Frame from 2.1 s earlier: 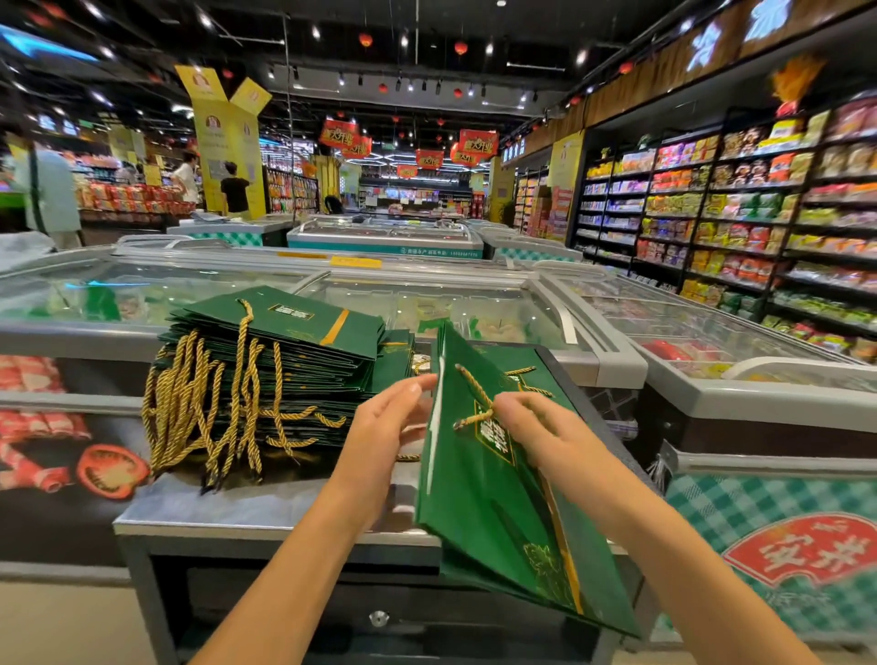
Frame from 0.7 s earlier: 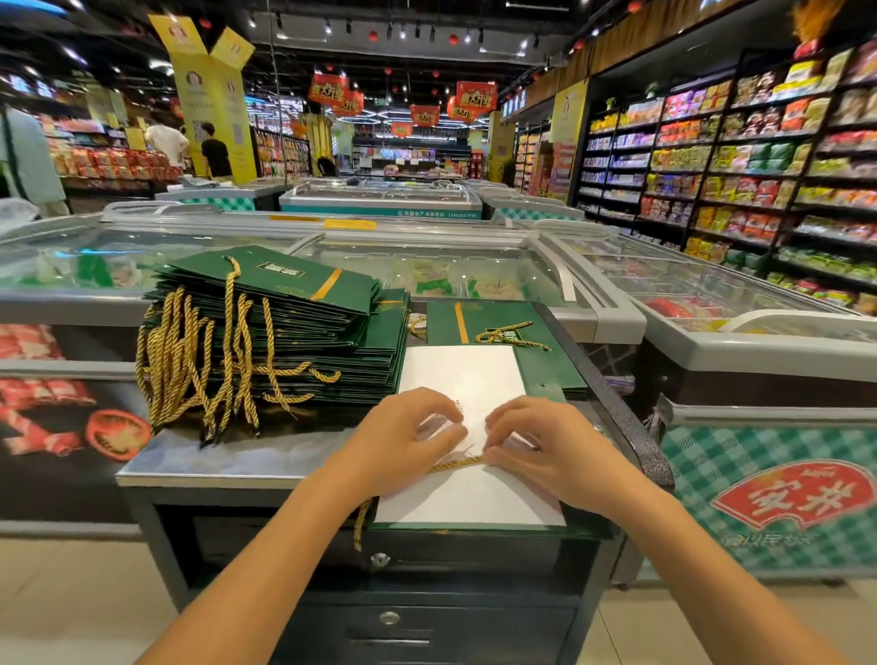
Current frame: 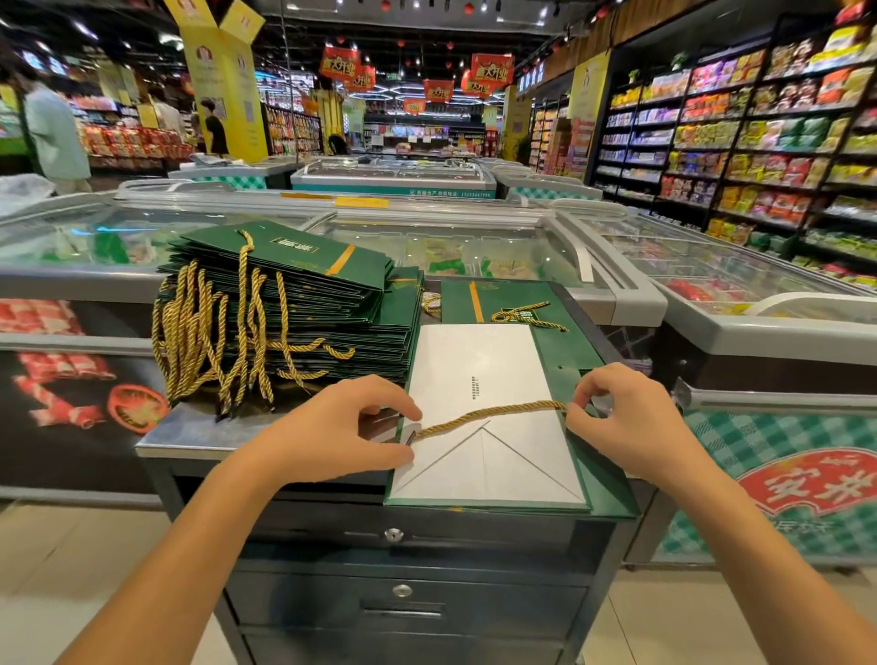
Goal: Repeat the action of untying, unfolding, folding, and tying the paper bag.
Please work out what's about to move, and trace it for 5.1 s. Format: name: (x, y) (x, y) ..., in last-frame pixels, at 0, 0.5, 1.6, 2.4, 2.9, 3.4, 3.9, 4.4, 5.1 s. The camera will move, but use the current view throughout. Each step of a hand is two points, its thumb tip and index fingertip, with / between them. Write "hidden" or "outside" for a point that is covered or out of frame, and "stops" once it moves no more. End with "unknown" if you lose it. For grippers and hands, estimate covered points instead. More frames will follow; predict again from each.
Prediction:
left hand: (412, 449)/(423, 421) (412, 427)/(417, 429) (436, 365)/(460, 351) (543, 340)/(552, 334) (548, 344)/(563, 343) (558, 352)/(585, 330) (557, 357)/(570, 349) (559, 360)/(580, 349) (533, 370)/(549, 361)
right hand: (567, 411)/(576, 412) (570, 390)/(578, 402) (584, 378)/(578, 354) (579, 352)/(573, 332) (580, 349)/(576, 321) (575, 350)/(569, 325) (565, 363)/(556, 356) (620, 332)/(611, 325) (555, 394)/(559, 355)

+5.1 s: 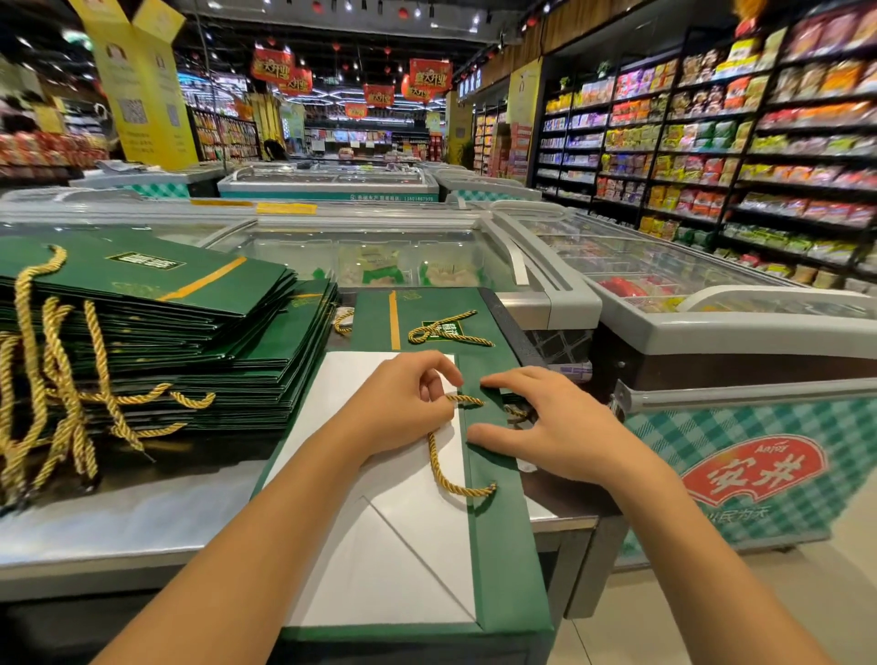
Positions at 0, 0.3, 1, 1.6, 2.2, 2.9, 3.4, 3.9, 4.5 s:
green paper gift bag with gold rope handles: (408, 473) (410, 470) (391, 476) (384, 458) (324, 485) (375, 384) (439, 278) (425, 318) (414, 329)
left hand: (448, 397)/(465, 385) (421, 395)/(428, 392) (358, 436)/(394, 427) (389, 405)/(407, 401) (342, 336)/(334, 366) (309, 365)/(327, 353) (370, 310)/(380, 311) (377, 347)/(373, 348) (408, 320)/(402, 288)
right hand: (469, 430)/(479, 376) (466, 428)/(479, 379) (464, 426)/(490, 385) (470, 398)/(476, 363) (352, 414)/(337, 351) (467, 419)/(495, 362) (503, 307)/(525, 281) (475, 336)/(493, 313) (430, 329)/(444, 303)

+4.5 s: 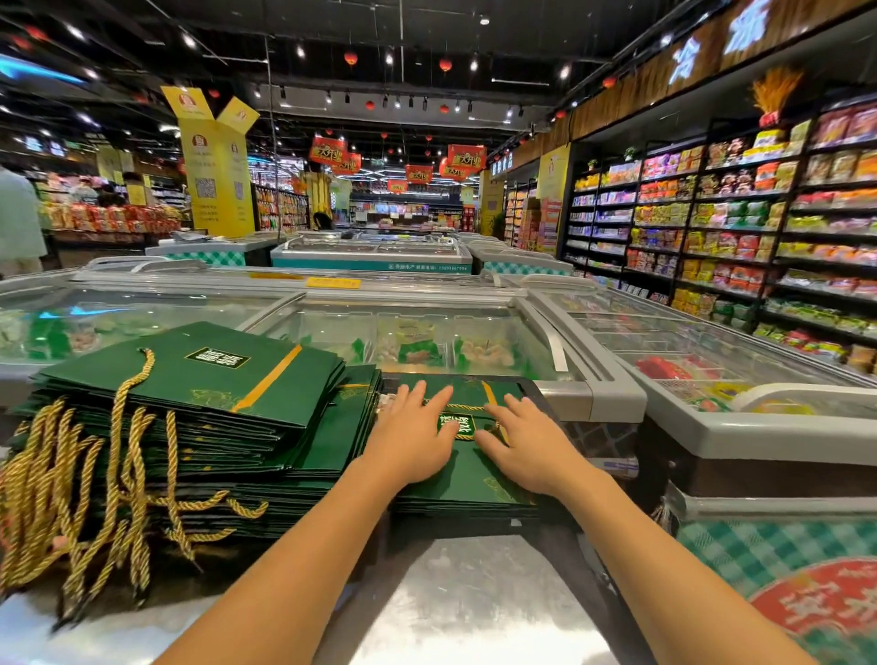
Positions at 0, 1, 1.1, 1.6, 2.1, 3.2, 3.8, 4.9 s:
green paper gift bag with gold rope handles: (203, 370) (203, 370) (192, 373) (209, 344) (402, 372) (467, 476) (486, 569) (511, 642)
left hand: (455, 421)/(448, 386) (222, 327)/(210, 329) (145, 330)/(106, 333) (84, 358)/(83, 362) (279, 417)/(274, 413) (362, 543)/(362, 522) (371, 634)/(372, 571) (407, 553)/(394, 529)
right hand: (475, 431)/(488, 400) (339, 368)/(360, 410) (292, 375)/(340, 427) (299, 387)/(329, 387) (500, 428)/(517, 415) (367, 599)/(371, 602) (460, 492)/(464, 513) (429, 516)/(441, 511)

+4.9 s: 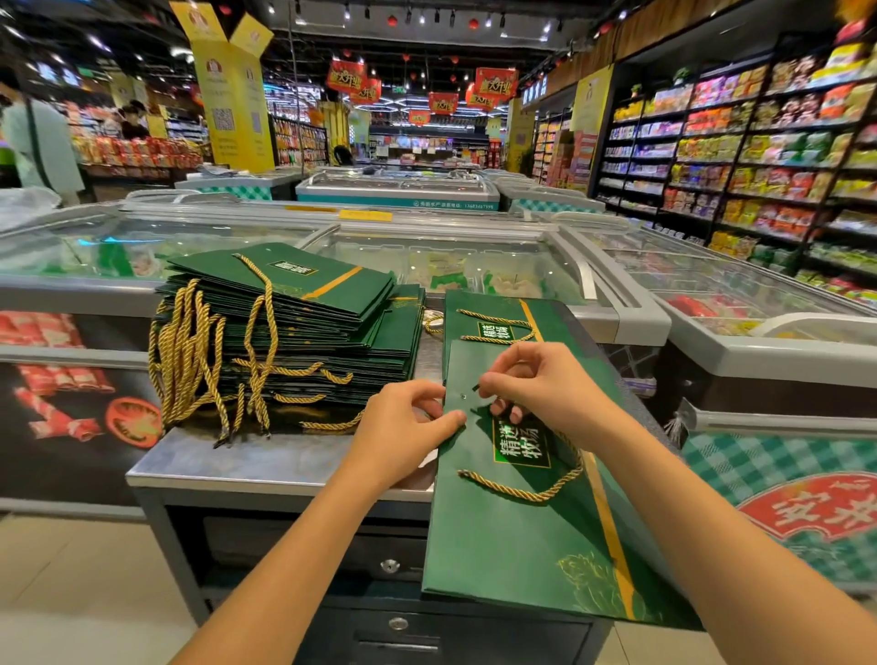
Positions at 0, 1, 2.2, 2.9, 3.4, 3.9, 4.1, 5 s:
green paper gift bag with gold rope handles: (545, 473) (537, 478) (532, 481) (536, 473) (534, 470) (534, 470) (534, 470) (503, 437)
left hand: (465, 411)/(453, 396) (451, 397)/(457, 378) (410, 374)/(418, 380) (452, 418)/(444, 412) (451, 406)/(440, 398) (452, 400)/(445, 401) (451, 398)/(447, 402) (437, 330)/(439, 330)
right hand: (482, 385)/(491, 384) (477, 390)/(468, 383) (483, 409)/(454, 392) (500, 395)/(479, 376) (534, 399)/(534, 384) (561, 394)/(542, 391) (567, 394)/(542, 395) (499, 365)/(509, 357)

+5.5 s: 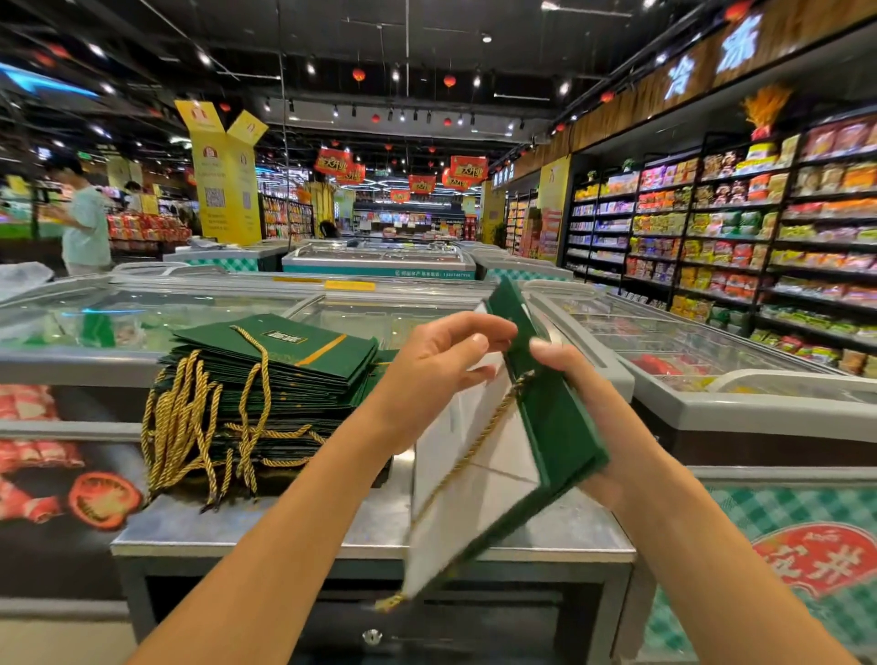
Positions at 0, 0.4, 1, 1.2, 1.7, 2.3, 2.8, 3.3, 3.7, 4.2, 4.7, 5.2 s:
green paper gift bag with gold rope handles: (500, 439) (501, 480) (483, 497) (483, 495) (484, 490) (483, 489) (482, 497) stops
left hand: (477, 346)/(506, 342) (469, 467)/(483, 444) (454, 489)/(464, 474) (431, 493)/(441, 480) (349, 619)/(349, 599) (379, 570)/(387, 542) (513, 426)/(510, 438) (515, 419)/(520, 410) (520, 424)/(530, 420) (522, 423)/(528, 420) (525, 427)/(545, 421) (524, 430)/(539, 424)
right hand: (524, 357)/(491, 372) (554, 448)/(541, 444) (531, 473)/(526, 456) (532, 472)/(527, 455) (531, 470)/(527, 456) (535, 474)/(538, 438) (546, 458)/(554, 419) (551, 426)/(541, 412) (548, 430)/(542, 407) (544, 423)/(538, 399) (540, 435)/(534, 404) (537, 430)/(532, 430)

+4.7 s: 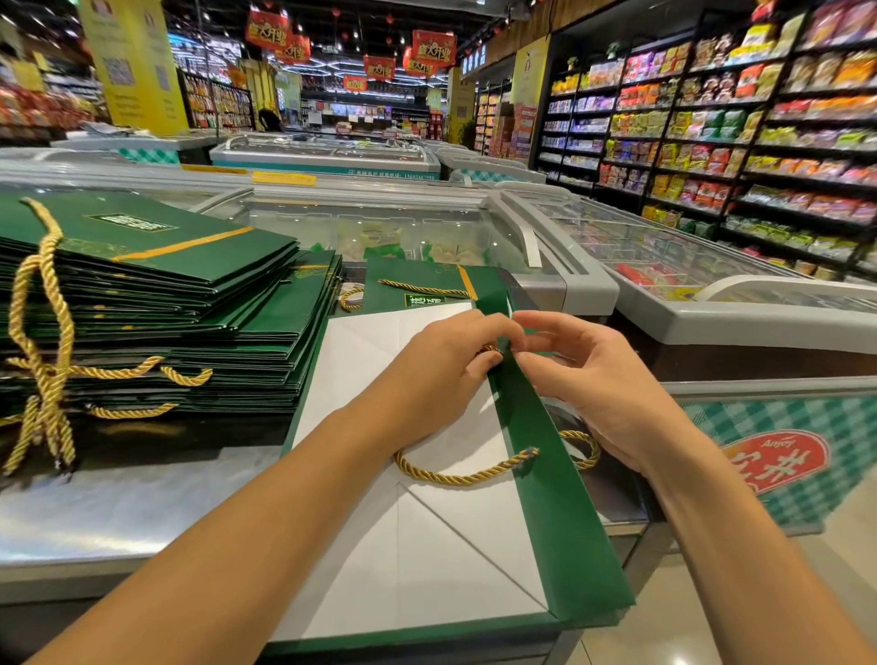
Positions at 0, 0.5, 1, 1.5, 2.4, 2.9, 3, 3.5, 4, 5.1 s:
green paper gift bag with gold rope handles: (441, 455) (442, 455) (441, 455) (428, 454) (429, 455) (429, 446) (428, 446) (434, 430) (491, 253) (470, 281)
left hand: (497, 351)/(526, 341) (497, 355)/(519, 347) (497, 356)/(520, 342) (448, 355)/(468, 349) (423, 339)/(437, 320) (362, 397)/(377, 373) (332, 409)/(344, 388) (304, 392)/(302, 355) (313, 220)/(316, 211) (406, 289)/(383, 258)
right hand: (518, 362)/(511, 319) (515, 355)/(508, 355) (554, 332)/(546, 333) (498, 386)/(497, 340) (495, 385)/(499, 343) (512, 370)/(516, 347) (519, 363)/(529, 359) (545, 398)/(550, 432) (676, 258)/(641, 272) (547, 302)/(538, 276)

